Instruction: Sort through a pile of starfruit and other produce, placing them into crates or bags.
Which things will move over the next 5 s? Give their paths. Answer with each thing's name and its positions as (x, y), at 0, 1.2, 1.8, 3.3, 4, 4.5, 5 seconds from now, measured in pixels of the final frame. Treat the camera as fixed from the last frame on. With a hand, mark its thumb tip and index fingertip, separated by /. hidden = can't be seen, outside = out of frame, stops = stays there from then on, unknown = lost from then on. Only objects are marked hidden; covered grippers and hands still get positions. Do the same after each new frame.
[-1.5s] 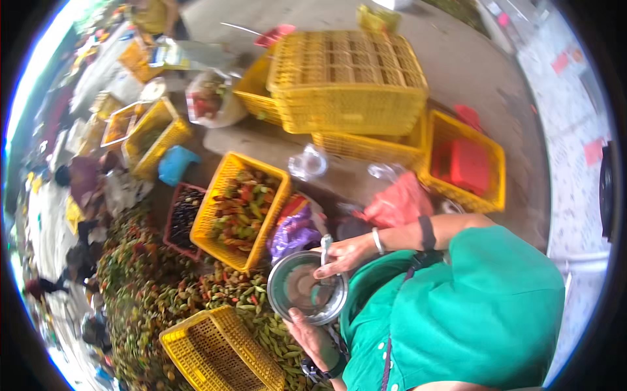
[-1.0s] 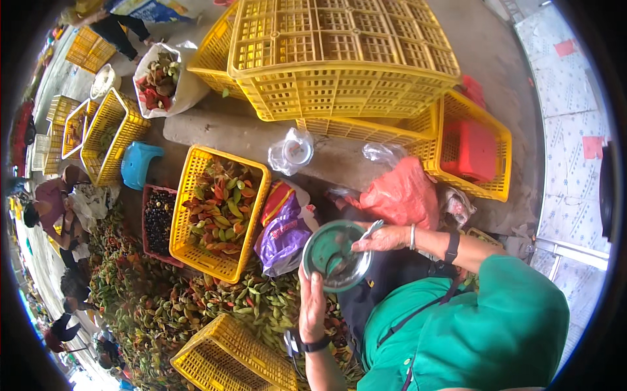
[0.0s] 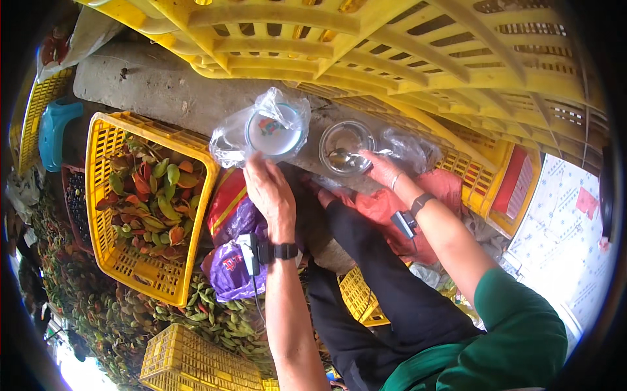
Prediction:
steel bowl: (347, 149) (342, 136) stops
metal spoon: (362, 155) hidden (367, 119) stops
white patterned bowl: (275, 130) (275, 125) (310, 185) (345, 137) stops
purple plastic bowl: hidden hidden (265, 129) (265, 129) (344, 158) (344, 149) (344, 149)
clear plastic bag: (251, 133) (250, 131) (284, 145) (274, 242) (272, 256) (314, 248) (250, 135)
left hand: (270, 161)/(255, 154) (243, 155)/(244, 155) (247, 154)/(246, 146) (260, 300)/(236, 275) (249, 312)/(226, 292) (284, 281)/(259, 254) (193, 134)/(209, 126)
right hand: (361, 151)/(354, 151) (292, 122)/(291, 100) (339, 174)/(325, 157) (303, 140)/(309, 128) (359, 161)/(364, 152) (338, 193)/(334, 192) (266, 155)/(255, 166)

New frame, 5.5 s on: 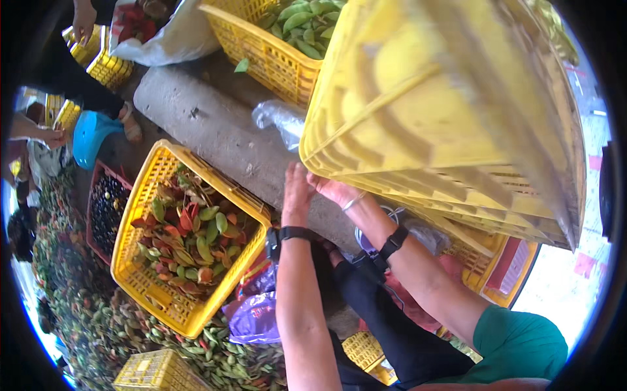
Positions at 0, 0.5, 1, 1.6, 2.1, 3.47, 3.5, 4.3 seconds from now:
steel bowl: (382, 221) (382, 221) (382, 221) (382, 221) (382, 221) (382, 221) (382, 221) (315, 243)
metal spoon: (396, 211) (396, 211) (396, 211) (396, 211) (396, 211) (396, 211) (396, 211) (337, 200)
white patterned bowl: (377, 224) (377, 224) (377, 224) (377, 224) (377, 224) (365, 226) (366, 225) (325, 235)
purple plastic bowl: (370, 238) (370, 238) (370, 238) (370, 238) (370, 238) (376, 233) (377, 232) (339, 238)
clear plastic bag: (282, 122) (294, 108) (292, 126) (284, 130) (308, 209) (337, 225) (333, 224) (324, 200)
left hand: (300, 163)/(298, 159) (306, 149)/(320, 145) (309, 147)/(311, 153) (305, 164)/(307, 165) (285, 197)/(290, 201) (317, 229)/(317, 230) (313, 226)/(314, 227) (313, 243)/(316, 236)
right hand: (338, 147)/(319, 145) (347, 137)/(330, 134) (355, 135)/(340, 133) (343, 140)/(330, 144) (338, 249)/(340, 250) (381, 230)/(383, 225) (381, 229)/(382, 225) (340, 237)/(337, 232)

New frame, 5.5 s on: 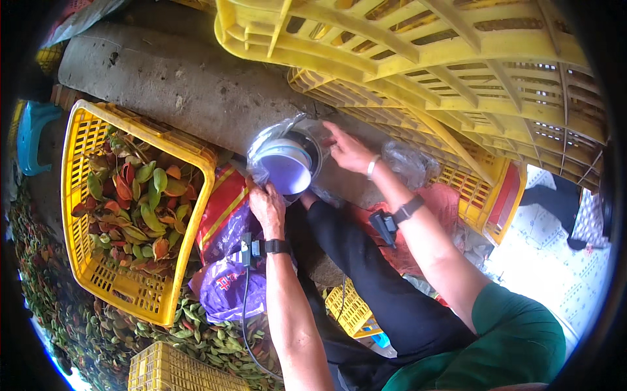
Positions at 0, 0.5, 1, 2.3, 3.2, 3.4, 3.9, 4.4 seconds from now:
steel bowl: (296, 149) (304, 144) (304, 137) hidden hidden hidden hidden hidden
white patterned bowl: (284, 154) (295, 151) (300, 148) hidden hidden hidden hidden hidden
purple plastic bowl: (284, 172) (295, 165) (306, 159) hidden hidden hidden hidden hidden
clear plastic bag: (286, 145) (297, 146) (307, 146) outside hidden hidden hidden hidden
left hand: (264, 182)/(250, 174) (271, 179)/(253, 169) (272, 178)/(251, 166) outside unknown
right hand: (330, 149)/(324, 121) (346, 116)/(341, 111) (361, 131)/(362, 118) outside unknown

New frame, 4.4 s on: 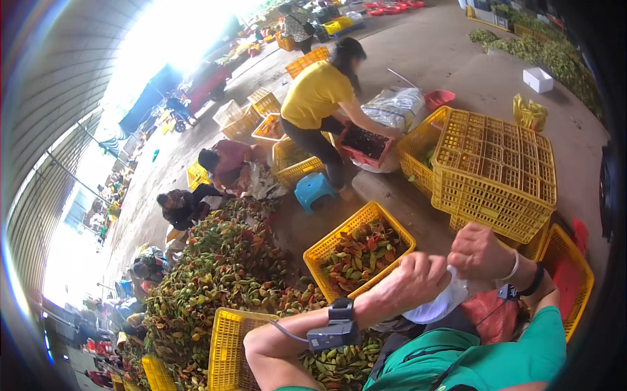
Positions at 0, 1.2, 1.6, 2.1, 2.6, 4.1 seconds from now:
purple plastic bowl: (431, 301) (448, 276) (452, 255) (460, 259) stops
clear plastic bag: (436, 295) (449, 269) (453, 253) (462, 258) stops
left hand: (428, 275)/(432, 271) (449, 293)/(453, 286) (467, 261)/(463, 260) (476, 263)/(476, 257) (472, 262)/(472, 258) (463, 269)/(461, 271)
right hand: (453, 266)/(460, 262) (462, 290)/(455, 270) (471, 265)/(471, 265) (475, 258)/(473, 256) (477, 260)/(475, 258) (478, 261)/(478, 258)

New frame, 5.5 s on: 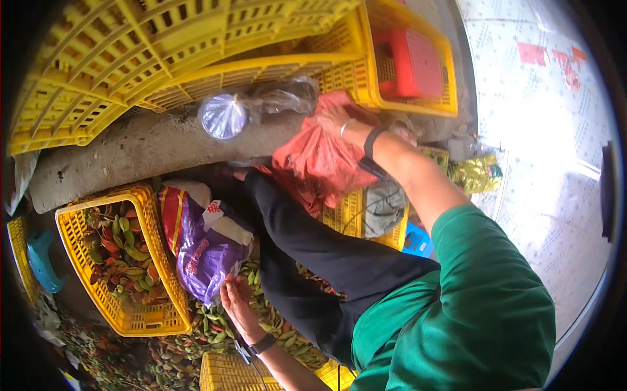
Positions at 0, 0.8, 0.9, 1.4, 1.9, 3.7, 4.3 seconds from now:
red woven sack: (321, 156) (313, 145) (308, 143) (286, 157) (283, 180) (320, 213) (320, 213)
left hand: (227, 283)/(231, 276) (277, 180)/(273, 178) (273, 181)/(277, 175) (279, 203)/(291, 195) (286, 206)/(286, 206) (404, 277)/(405, 266) (330, 282)/(332, 276)
right hand: (321, 122)/(318, 119) (266, 161)/(265, 149) (327, 179)/(329, 166) (324, 182)/(317, 174) (320, 243)/(330, 250) (435, 128)/(434, 121) (330, 149)/(329, 139)

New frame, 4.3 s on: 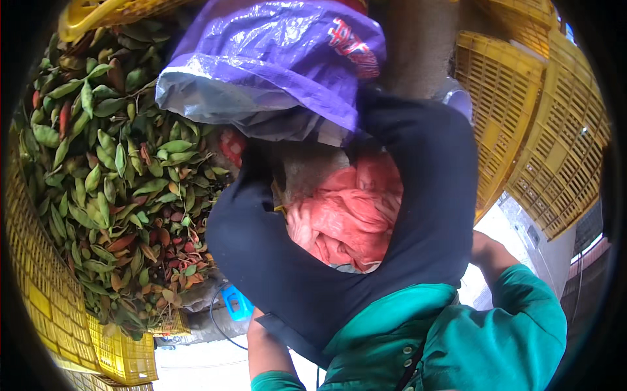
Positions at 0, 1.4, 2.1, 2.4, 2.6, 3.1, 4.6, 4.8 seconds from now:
purple woven sack: (274, 68) (261, 44) (265, 14) (317, 2) (308, 13) (314, 50) (313, 71) (313, 71)
yellow-green fruit pod: hidden hidden hidden hidden hidden hidden (153, 243) (202, 249)
left hand: (260, 275)/(259, 270) (252, 103)/(241, 102) (245, 48)/(193, 51) (273, 59)/(230, 51) (255, 81)/(243, 78) (303, 249)/(297, 220) (158, 254)/(153, 244) (208, 258)/(178, 244)
right hand: (417, 203)/(418, 198) (356, 170)/(351, 163) (278, 114)/(258, 85) (382, 87)/(374, 71) (384, 80)/(380, 69) (401, 148)/(390, 141) (269, 268)/(247, 245) (276, 263)/(246, 244)

